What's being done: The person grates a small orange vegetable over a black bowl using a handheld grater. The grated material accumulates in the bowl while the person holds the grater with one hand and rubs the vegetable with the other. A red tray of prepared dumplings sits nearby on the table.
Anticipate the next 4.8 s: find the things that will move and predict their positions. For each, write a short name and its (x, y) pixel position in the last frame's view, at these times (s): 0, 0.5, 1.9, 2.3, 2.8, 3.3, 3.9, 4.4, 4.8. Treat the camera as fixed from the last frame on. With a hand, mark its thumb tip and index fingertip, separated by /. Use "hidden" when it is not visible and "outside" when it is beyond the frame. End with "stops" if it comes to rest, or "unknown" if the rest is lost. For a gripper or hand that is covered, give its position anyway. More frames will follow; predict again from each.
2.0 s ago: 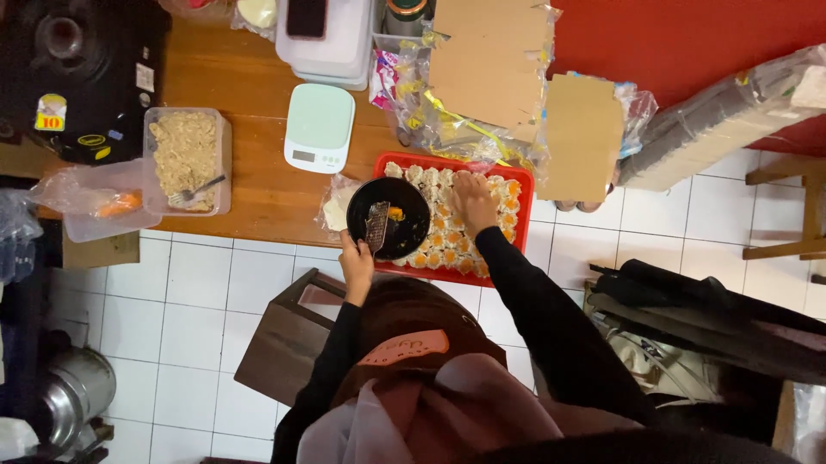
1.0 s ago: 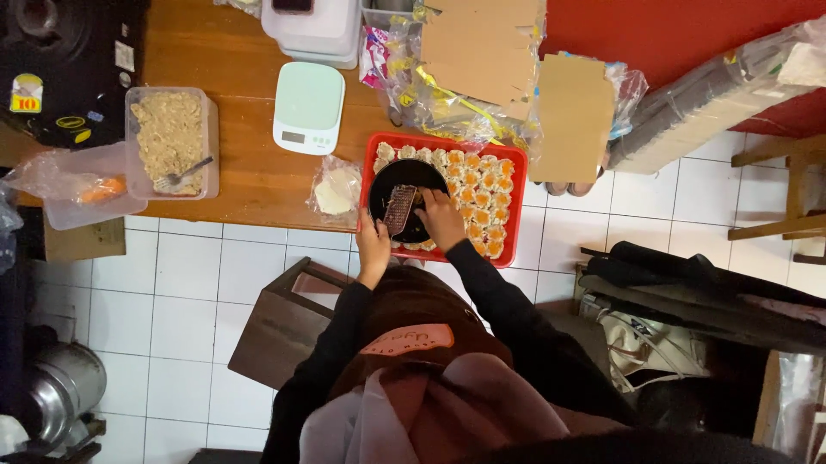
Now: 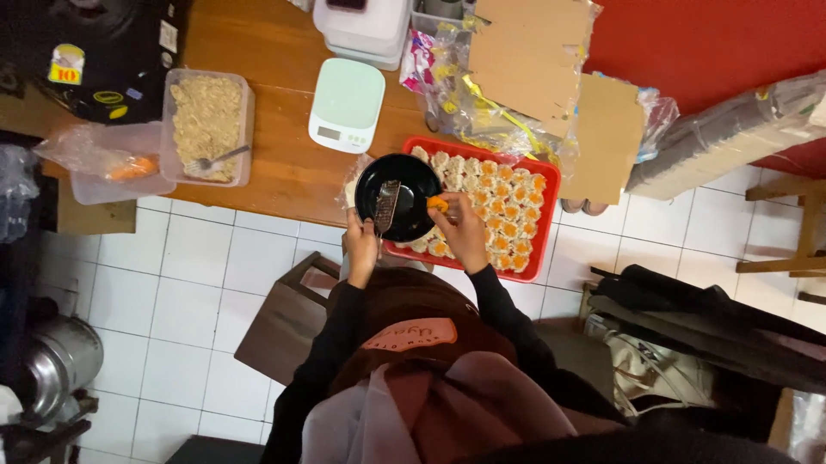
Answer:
black bowl: (399, 197) (335, 200) (308, 178) stops
small metal hand grater: (386, 206) (330, 212) (308, 194) (315, 190) (322, 188) (319, 189) (316, 194) (308, 192) (308, 195)
small carrot piece: (438, 204) (371, 198) (332, 178) (324, 172) (307, 190) (313, 178) (326, 191) stops
left hand: (368, 220)/(367, 212) (309, 220)/(298, 210) (302, 209)/(278, 190) (304, 198)/(308, 197) (312, 199)/(319, 202) (312, 198)/(320, 198) (312, 196)/(320, 210) (309, 205)/(315, 217) (306, 206)/(311, 211)
right hand: (428, 209)/(442, 198) (367, 205)/(375, 191) (326, 180)/(341, 178) (317, 174)/(329, 170) (302, 193)/(311, 186) (305, 180)/(317, 178) (319, 190)/(333, 188) stops

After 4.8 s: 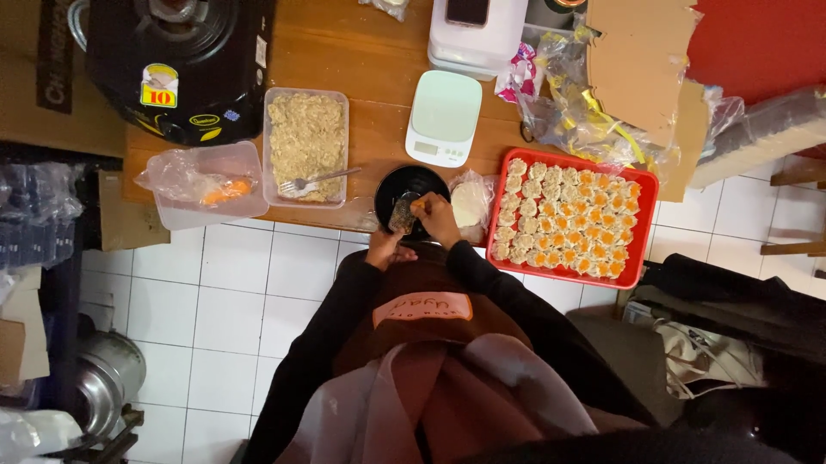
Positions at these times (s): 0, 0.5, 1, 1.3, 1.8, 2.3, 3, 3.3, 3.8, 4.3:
small carrot piece: (418, 208) (409, 216) (407, 208) (406, 214) (404, 214) (405, 219) (404, 214) (406, 221) stops
left hand: (404, 228)/(402, 231) (407, 230)/(407, 250) (405, 231)/(407, 246) (404, 232)/(408, 248) (400, 232)/(406, 244) (401, 231)/(406, 240) stops
right hand: (411, 208)/(421, 203) (398, 218)/(413, 209) (408, 202)/(414, 203) (405, 215)/(415, 216) stops

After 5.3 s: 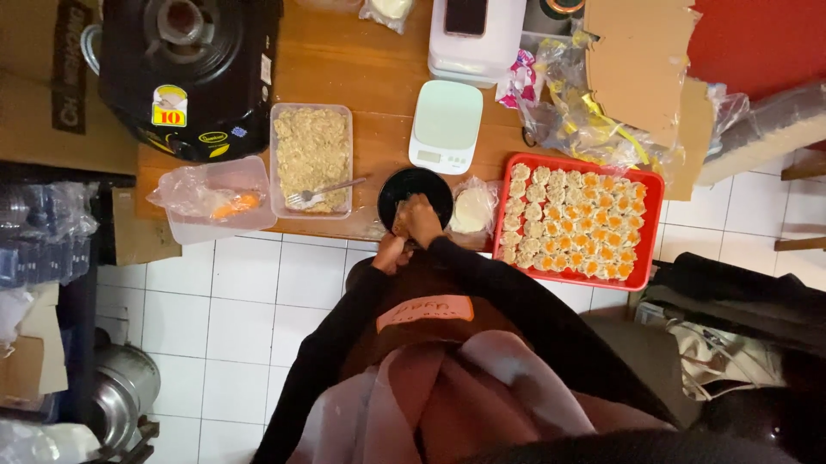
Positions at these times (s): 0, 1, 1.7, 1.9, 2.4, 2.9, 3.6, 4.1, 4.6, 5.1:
right hand: (404, 213)/(411, 212) (402, 221)/(405, 209) (406, 210)/(413, 193) (400, 221)/(411, 199) (401, 204)/(410, 189) (396, 204)/(406, 194) (400, 209)/(408, 196) (406, 209)/(415, 198) stops

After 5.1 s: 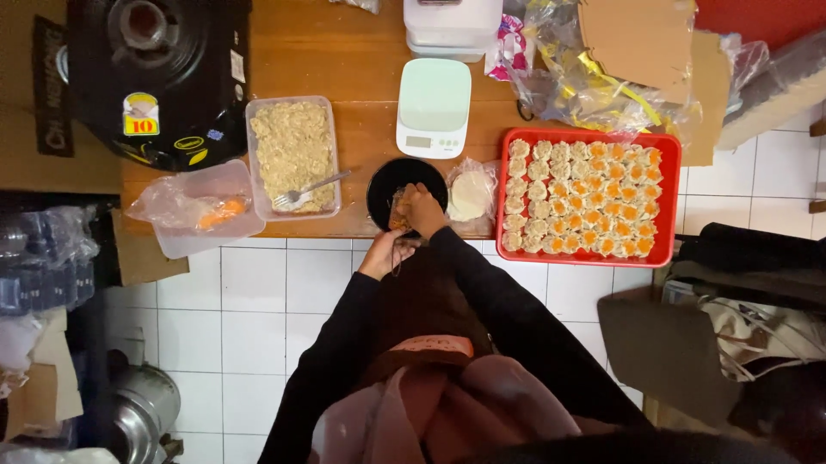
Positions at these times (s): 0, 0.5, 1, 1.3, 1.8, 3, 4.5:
left hand: (406, 228)/(407, 227) (404, 227)/(406, 226) (404, 224)/(410, 224) (404, 222)/(403, 231) (405, 217)/(409, 238) (402, 214)/(406, 220) (403, 211)/(408, 217)
right hand: (399, 205)/(409, 188) (402, 198)/(410, 182) (398, 211)/(406, 198) (397, 208)/(402, 189) (401, 204)/(404, 190) (419, 202)/(409, 190) (400, 202)/(412, 201)

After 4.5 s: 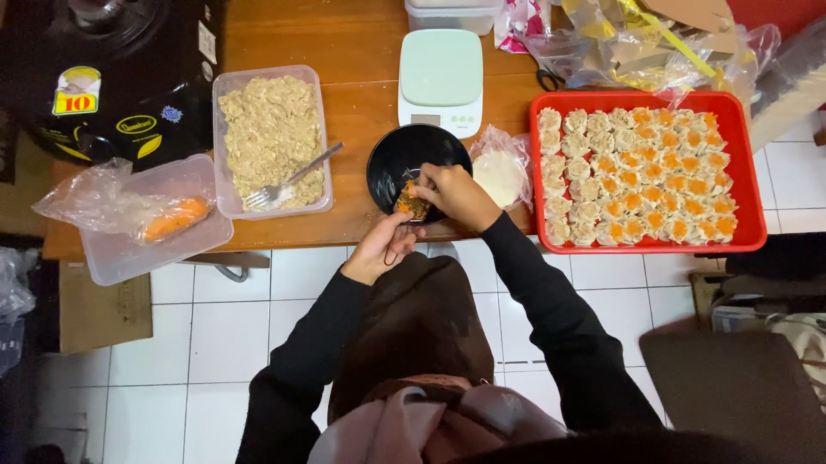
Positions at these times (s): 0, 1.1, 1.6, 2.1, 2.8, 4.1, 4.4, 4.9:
left hand: (413, 211)/(420, 220) (412, 212)/(409, 225) (411, 211)/(409, 219) (410, 211)/(402, 222) (407, 208)/(404, 214) stops
right hand: (411, 194)/(425, 192) (410, 195)/(414, 188) (411, 191)/(414, 188) (410, 189)/(411, 185) (407, 195)/(409, 196) (409, 182)/(409, 177) (410, 212)/(406, 196) (409, 203)/(411, 194)

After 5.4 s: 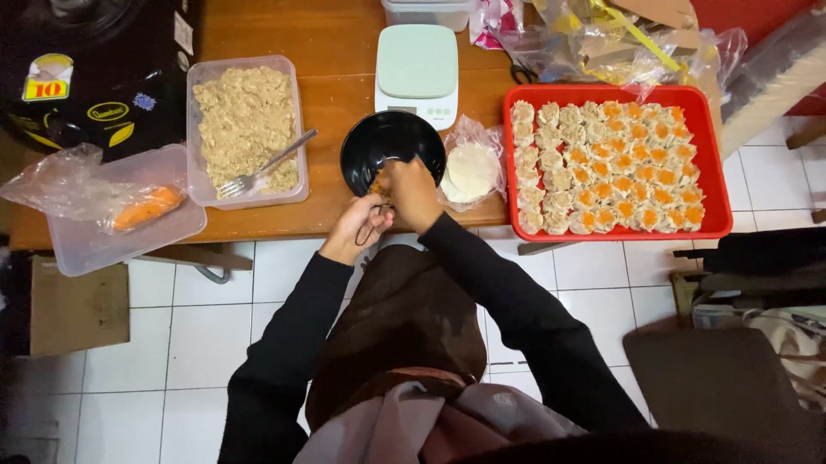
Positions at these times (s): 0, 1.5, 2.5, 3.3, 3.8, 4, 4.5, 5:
small metal hand grater: (381, 186) (390, 196) (396, 201) (395, 196) stops
small carrot piece: (385, 180) hidden (398, 187) (399, 190) (404, 194) (407, 191) (405, 191) (403, 203)
left hand: (388, 199)/(386, 203) (395, 211)/(394, 218) (401, 213)/(400, 223) (400, 211)/(399, 218) stops
right hand: (387, 179)/(391, 177) (403, 201)/(410, 199) (412, 191)/(413, 193) (401, 199)/(406, 189) stops

